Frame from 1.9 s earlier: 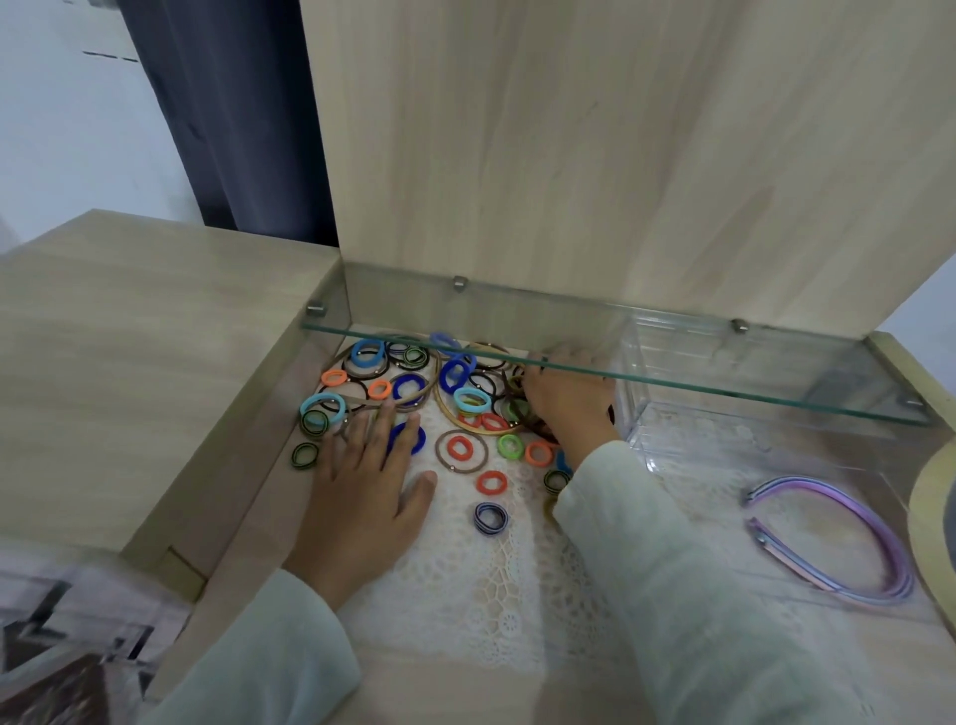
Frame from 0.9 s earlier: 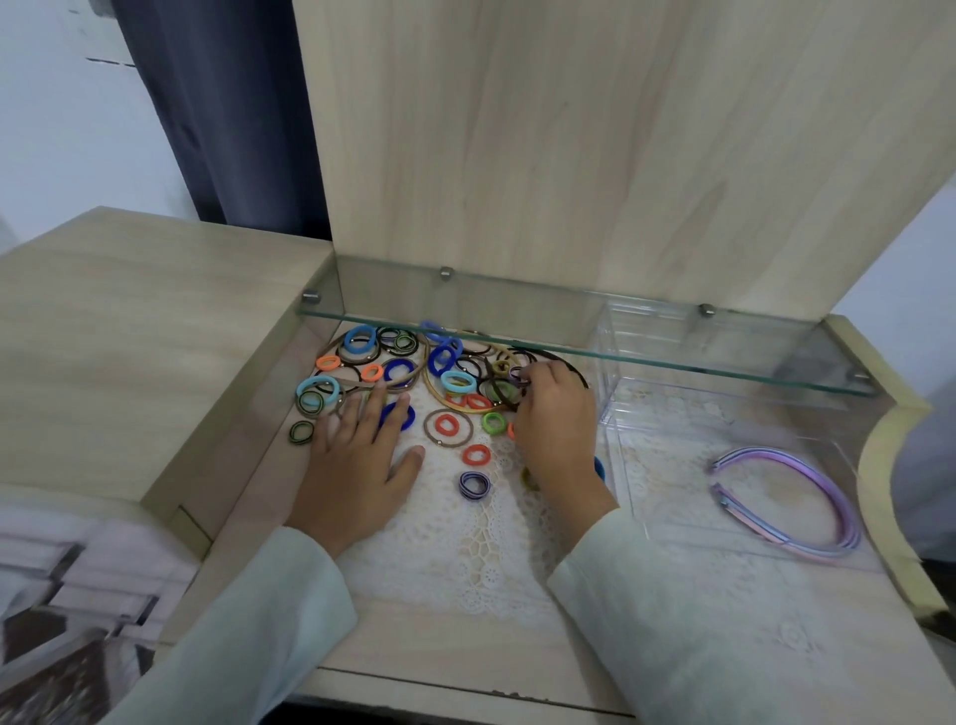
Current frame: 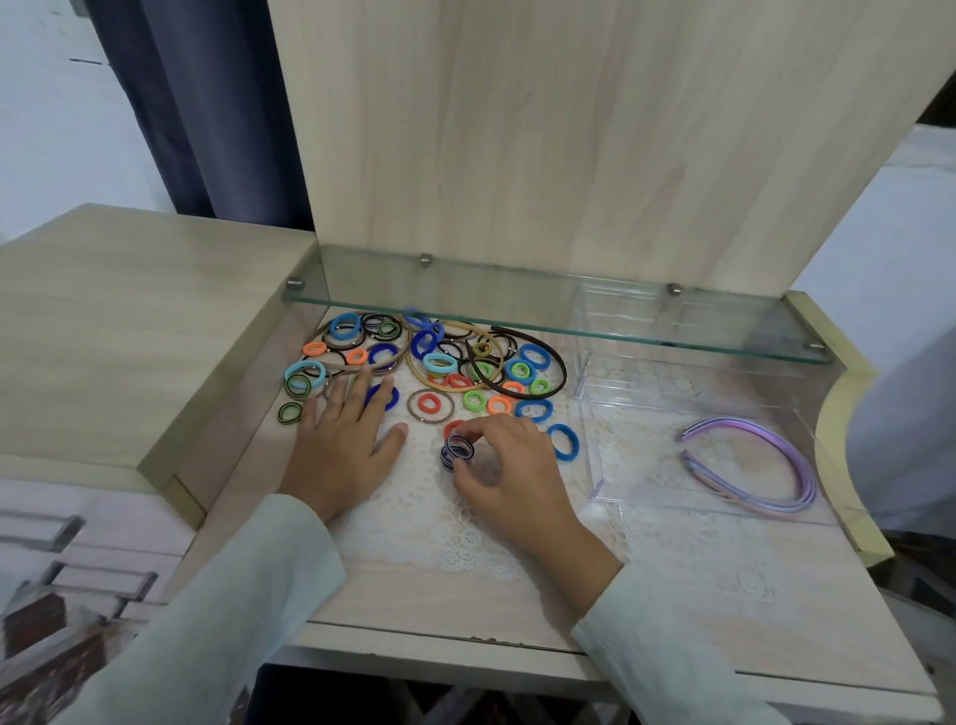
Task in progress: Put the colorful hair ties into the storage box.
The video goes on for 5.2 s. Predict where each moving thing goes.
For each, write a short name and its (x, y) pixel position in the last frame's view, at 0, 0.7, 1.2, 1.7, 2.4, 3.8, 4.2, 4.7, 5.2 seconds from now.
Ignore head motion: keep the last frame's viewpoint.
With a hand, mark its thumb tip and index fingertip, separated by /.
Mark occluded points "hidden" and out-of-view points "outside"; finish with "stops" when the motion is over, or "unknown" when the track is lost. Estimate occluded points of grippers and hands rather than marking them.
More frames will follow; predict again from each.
left hand: (399, 426)/(387, 374) (399, 425)/(385, 374) (399, 407)/(375, 363) (391, 355)/(373, 327) (368, 320)/(362, 342) (437, 443)/(440, 437) (443, 451)/(447, 434) (428, 434)/(446, 403) (413, 432)/(412, 379)
right hand: (457, 459)/(455, 437) (448, 468)/(453, 436) (489, 395)/(503, 364) (491, 396)/(511, 364) (492, 392)/(512, 362) (498, 396)/(514, 378) (497, 397)/(514, 381) (503, 386)/(511, 381) (507, 400)/(494, 381)

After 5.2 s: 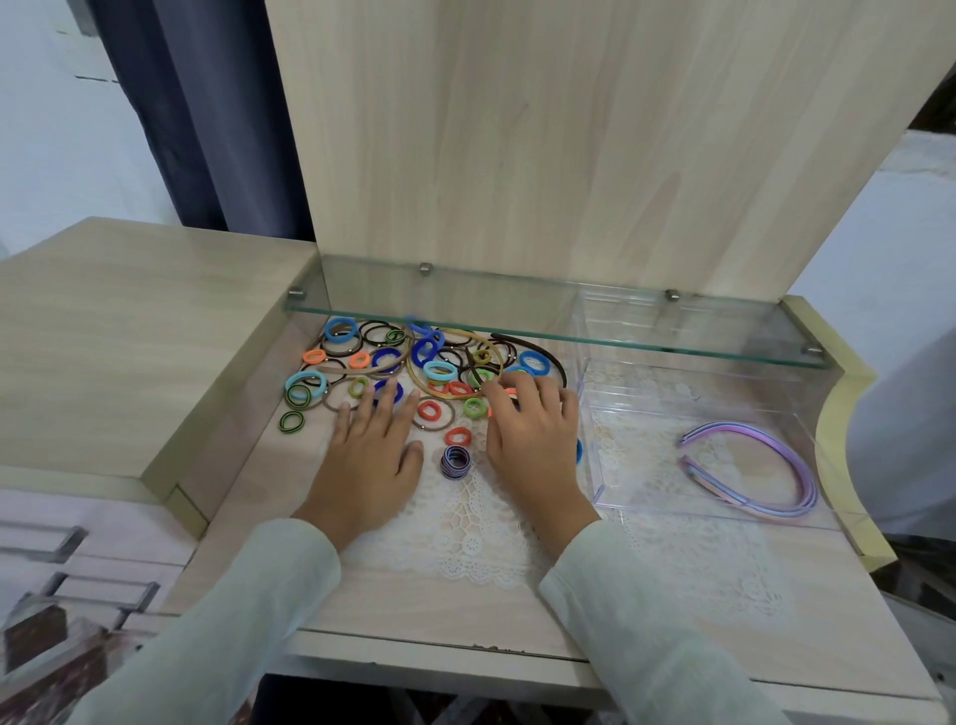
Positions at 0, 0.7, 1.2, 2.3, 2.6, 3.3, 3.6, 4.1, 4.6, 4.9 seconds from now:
stack of purple striped hair ties: (456, 462) (453, 463) (453, 461) (612, 422) (629, 453) (613, 481) stops
left hand: (414, 440)/(412, 387) (418, 439)/(411, 386) (422, 447)/(447, 401) (576, 434)/(616, 401) (585, 457)/(626, 417) (602, 496)/(608, 458) (594, 494)/(604, 474) (592, 490)/(609, 478) (600, 492)/(610, 465) (601, 492)/(609, 460)
right hand: (507, 406)/(494, 388) (470, 481)/(465, 467) (453, 464)/(451, 451) (619, 441)/(619, 430) (633, 463)/(625, 450) (637, 466)/(597, 478) (638, 461)/(597, 475) (661, 450)/(600, 475) (638, 451)/(613, 462) (632, 452)/(610, 458)

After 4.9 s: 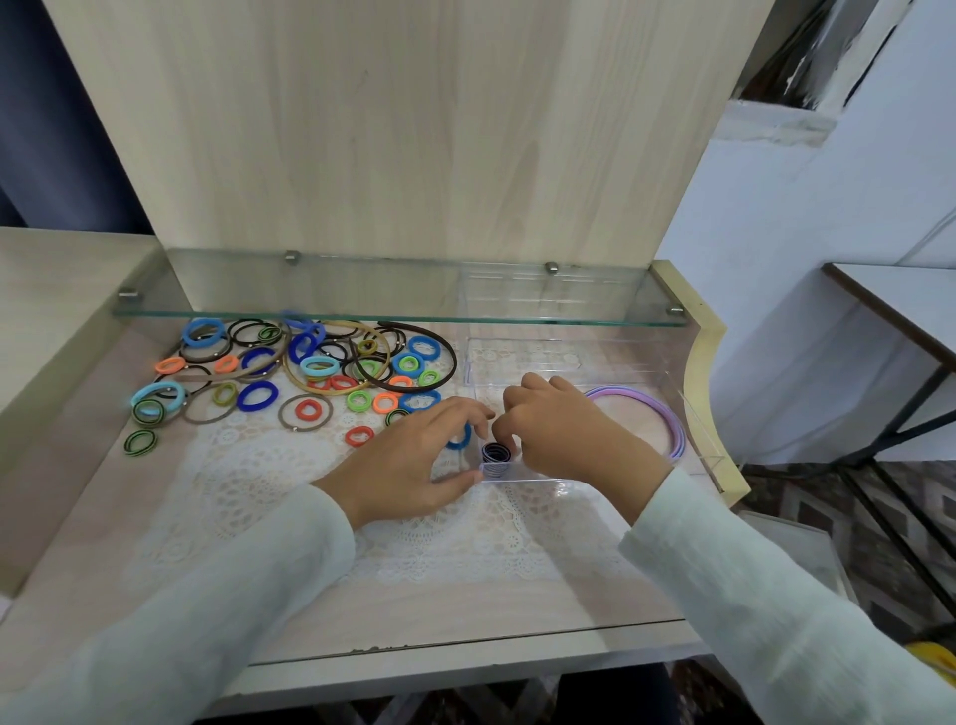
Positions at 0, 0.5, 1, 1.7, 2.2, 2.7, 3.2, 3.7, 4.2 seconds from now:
green striped hair tie: (140, 441) (140, 441) (140, 441) (140, 441) (177, 436) (213, 430) (261, 436) (287, 462) (285, 466)
green striped hair tie: hidden (394, 419) (392, 420) (390, 421) (381, 418) (383, 423) (380, 417) (335, 411) (312, 420)
left hand: (483, 471)/(488, 438) (485, 472)/(486, 433) (456, 465)/(474, 413) (319, 446)/(322, 414) (223, 454)/(186, 420) (216, 456)/(223, 414) (256, 446)/(260, 435) (274, 475)/(285, 470) (176, 432)/(168, 416)
right hand: (513, 426)/(497, 435) (513, 428)/(497, 433) (520, 423)/(496, 430) (406, 463)/(404, 440) (392, 418)/(398, 409) (371, 412)/(389, 405) (358, 410)/(383, 409) (327, 419)/(338, 410) (319, 432)/(319, 424)

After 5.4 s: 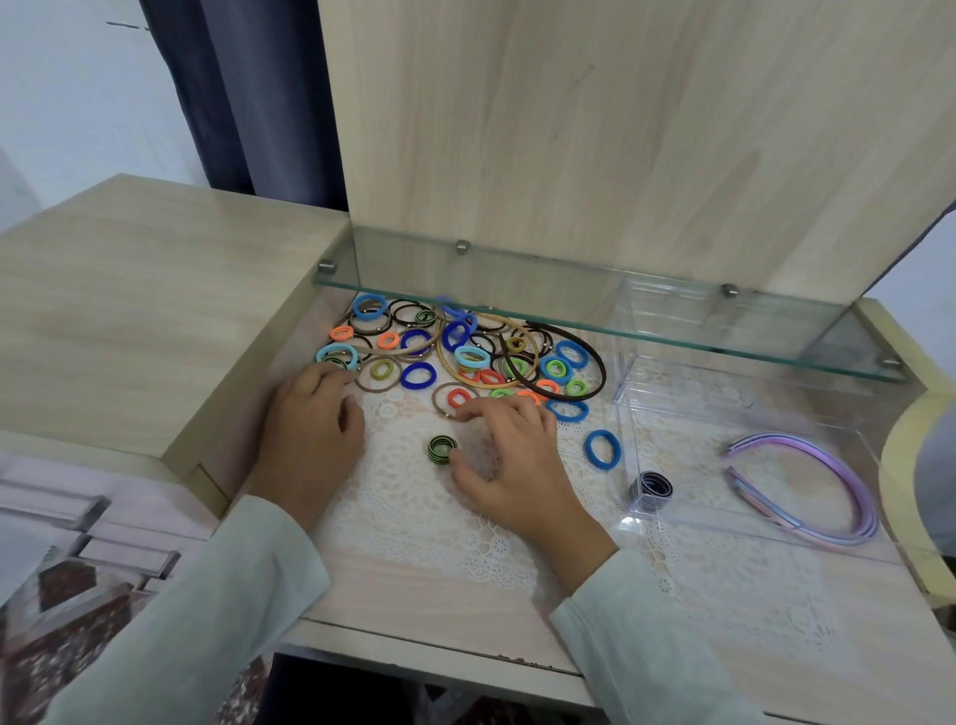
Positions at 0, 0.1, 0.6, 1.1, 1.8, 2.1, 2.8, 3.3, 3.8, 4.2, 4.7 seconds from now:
green striped hair tie: hidden hidden (421, 415) (444, 435) (443, 443) hidden hidden hidden hidden hidden hidden
green striped hair tie: (426, 317) (426, 317) (426, 317) (426, 317) (426, 317) (426, 317) (424, 317) (430, 317) (435, 316) (473, 363) (460, 417)
left hand: (345, 399)/(346, 377) (357, 394)/(357, 382) (417, 431)/(424, 413) (424, 443)/(438, 438) (420, 445)/(437, 442) (399, 428)/(430, 383) (404, 417)/(389, 361) (404, 421)/(391, 364) stops
right hand: (451, 447)/(456, 412) (463, 433)/(465, 406) (494, 423)/(492, 406) (496, 424)/(494, 407) (498, 421)/(496, 405) (500, 412)/(499, 393) (426, 319)/(433, 313) (429, 323)/(433, 306) (449, 322)/(440, 315) (474, 360)/(475, 361) (451, 429)/(455, 416)

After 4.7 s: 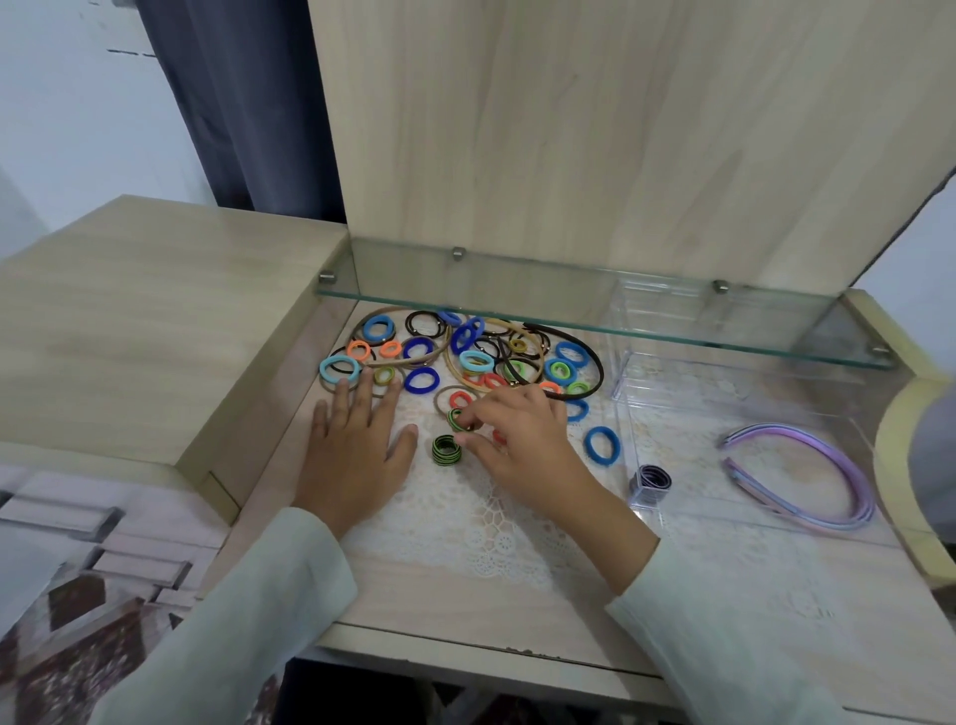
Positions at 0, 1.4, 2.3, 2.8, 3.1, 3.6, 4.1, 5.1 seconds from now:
stack of green striped hair ties: (447, 450) (446, 447) (450, 451) (543, 436) (629, 436) (693, 470) (682, 481) (692, 493)
left hand: (411, 430)/(393, 375) (403, 447)/(438, 407) (422, 472)/(462, 416) (514, 463)/(567, 410) (596, 459)/(653, 413) (636, 474)/(691, 429) (665, 494)/(687, 433) (689, 493)/(702, 469)
right hand: (453, 430)/(456, 418) (455, 455)/(438, 435) (444, 457)/(441, 444) (537, 447)/(534, 433) (626, 448)/(617, 432) (688, 484)/(684, 468) (687, 490)/(671, 488) (719, 469)/(696, 479)

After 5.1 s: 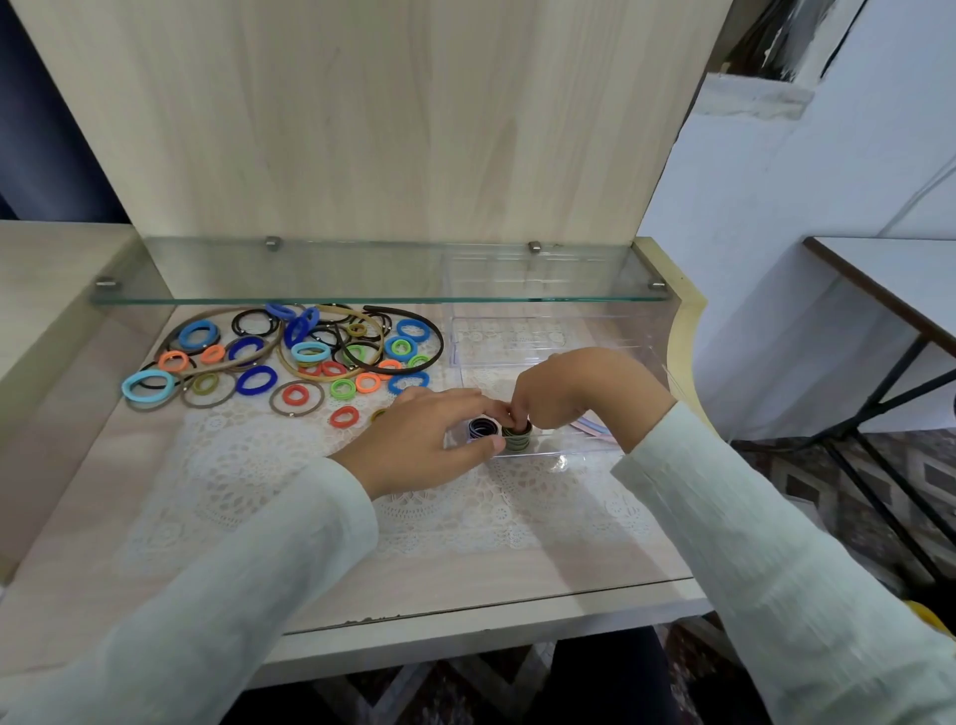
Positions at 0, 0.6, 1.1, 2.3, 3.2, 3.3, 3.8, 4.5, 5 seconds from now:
left hand: (503, 434)/(518, 412) (507, 435)/(517, 421) (505, 443)/(514, 412) (497, 444)/(503, 410) (497, 445)/(510, 395) (496, 446)/(509, 389) (478, 453)/(473, 375) (302, 410)/(314, 384) (271, 414)/(282, 408)
right hand: (532, 408)/(523, 422) (556, 390)/(512, 422) (546, 411)/(537, 425) (516, 438)/(534, 434) (518, 437)/(529, 432) (530, 429)/(527, 431) (544, 423)/(529, 429) (380, 386)/(375, 370) (352, 423)/(346, 413)

